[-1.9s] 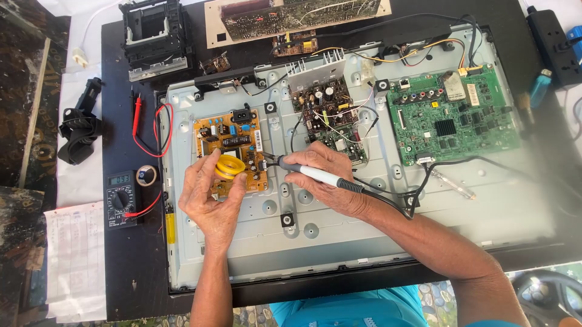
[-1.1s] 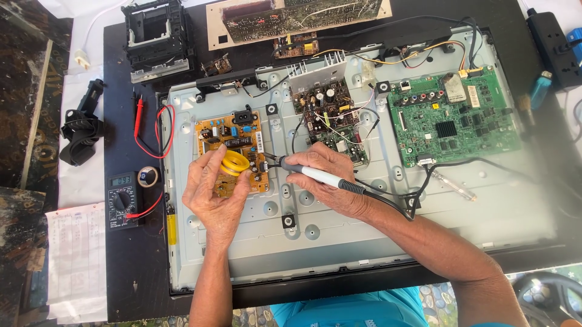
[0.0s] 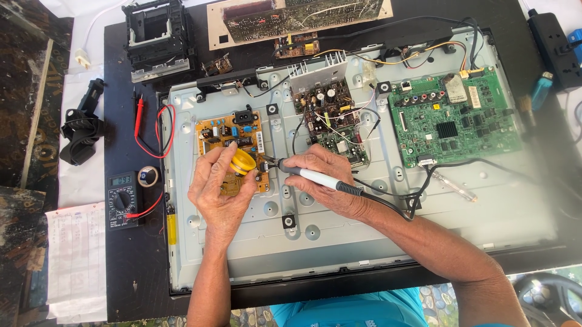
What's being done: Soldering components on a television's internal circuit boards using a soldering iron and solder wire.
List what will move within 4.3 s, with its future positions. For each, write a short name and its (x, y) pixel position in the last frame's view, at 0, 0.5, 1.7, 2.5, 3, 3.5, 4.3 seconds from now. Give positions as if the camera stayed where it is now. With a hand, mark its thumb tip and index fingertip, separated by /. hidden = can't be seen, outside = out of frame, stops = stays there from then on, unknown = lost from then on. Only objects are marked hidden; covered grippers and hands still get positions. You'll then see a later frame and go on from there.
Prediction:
yellow solder wire spool: (242, 163) (242, 163) (244, 165) (246, 165) (241, 165) (227, 169) (212, 169)
white and gray soldering iron: (314, 176) (314, 176) (313, 178) (310, 178) (310, 179) (323, 183) (316, 194)
left hand: (250, 167)/(233, 144) (250, 168)/(233, 145) (251, 169)/(236, 146) (255, 170)/(236, 150) (254, 173)/(227, 154) (239, 176)/(212, 160) (223, 176)/(192, 160)
right hand: (285, 176)/(286, 162) (285, 176)/(286, 161) (285, 178)/(286, 164) (285, 184)/(285, 164) (285, 185)/(285, 165) (292, 182)/(296, 165) (289, 193)/(290, 174)

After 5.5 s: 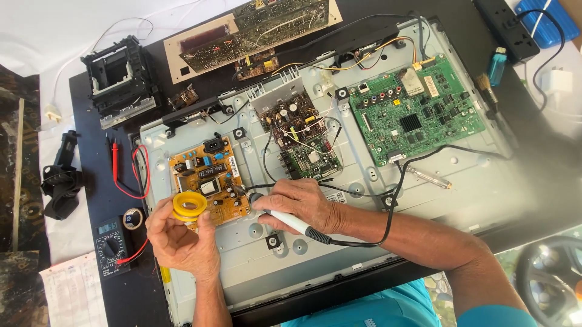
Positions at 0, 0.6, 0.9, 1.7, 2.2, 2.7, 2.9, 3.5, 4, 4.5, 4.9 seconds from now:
yellow solder wire spool: (189, 206) (184, 207) (182, 208) (183, 208) (171, 211) (175, 210) (174, 210) (174, 210) (174, 210) (175, 209) (189, 203)
white and gray soldering iron: (285, 217) (286, 214) (297, 204) (340, 155) (335, 147) (314, 158) (304, 173) (285, 212) (279, 212) (290, 186) (286, 187)
left hand: (204, 212)/(169, 207) (199, 214)/(166, 209) (198, 214)/(164, 210) (196, 215)/(161, 210) (184, 217)/(152, 212) (188, 216)/(156, 212) (188, 216)/(155, 213) (188, 215)/(155, 212) (187, 215)/(154, 212) (188, 213)/(154, 209) (200, 208)/(170, 200)
right hand: (257, 220)/(256, 203) (257, 215)/(257, 198) (268, 204)/(266, 189) (313, 174)/(296, 166) (310, 162)/(300, 147) (289, 160)/(281, 145) (276, 183)/(272, 163) (260, 219)/(252, 195) (257, 219)/(249, 198) (265, 190)/(261, 175) (263, 188)/(259, 176)

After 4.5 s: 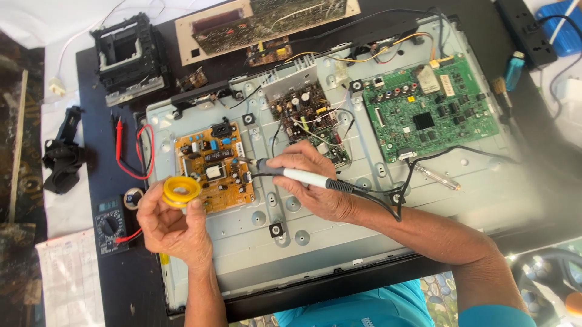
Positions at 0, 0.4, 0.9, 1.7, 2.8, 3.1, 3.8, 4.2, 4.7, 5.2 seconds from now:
yellow solder wire spool: (181, 191) (195, 186) (210, 182) (217, 182) (222, 181) (221, 183) (218, 185) stops
left hand: (194, 196)/(160, 189) (206, 191)/(177, 181) (221, 188)/(195, 174) (230, 184)/(206, 170) (232, 184)/(210, 171) (233, 185)/(209, 171) (225, 188)/(205, 178) stops

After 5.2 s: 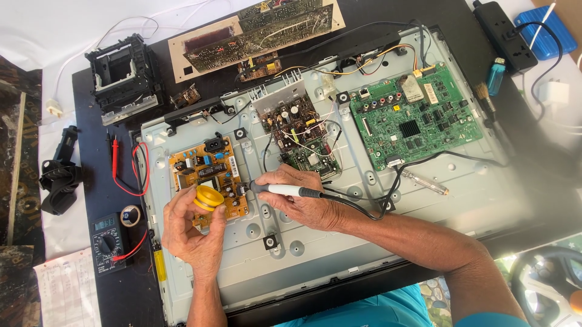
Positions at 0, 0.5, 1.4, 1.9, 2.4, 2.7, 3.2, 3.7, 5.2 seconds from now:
white and gray soldering iron: (280, 189) (280, 189) (279, 190) (281, 192) (283, 189) (280, 191) (290, 189) (293, 186) (288, 192)

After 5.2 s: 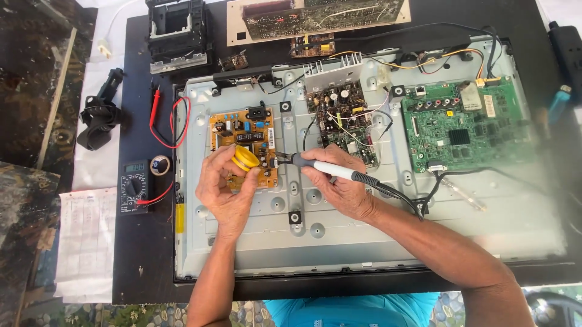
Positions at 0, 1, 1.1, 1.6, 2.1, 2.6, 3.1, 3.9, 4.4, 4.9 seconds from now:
yellow solder wire spool: (246, 159) (244, 159) (240, 159) (246, 161) (253, 163) (254, 162) (254, 162) (254, 163) (255, 161) (259, 162)
left hand: (256, 165)/(233, 148) (254, 165)/(231, 149) (251, 166)/(228, 150) (257, 166)/(236, 150) (262, 167)/(245, 151) (262, 166)/(246, 150) (262, 166)/(246, 150) (262, 168)/(247, 150) (263, 167)/(247, 150) (269, 167)/(256, 147)

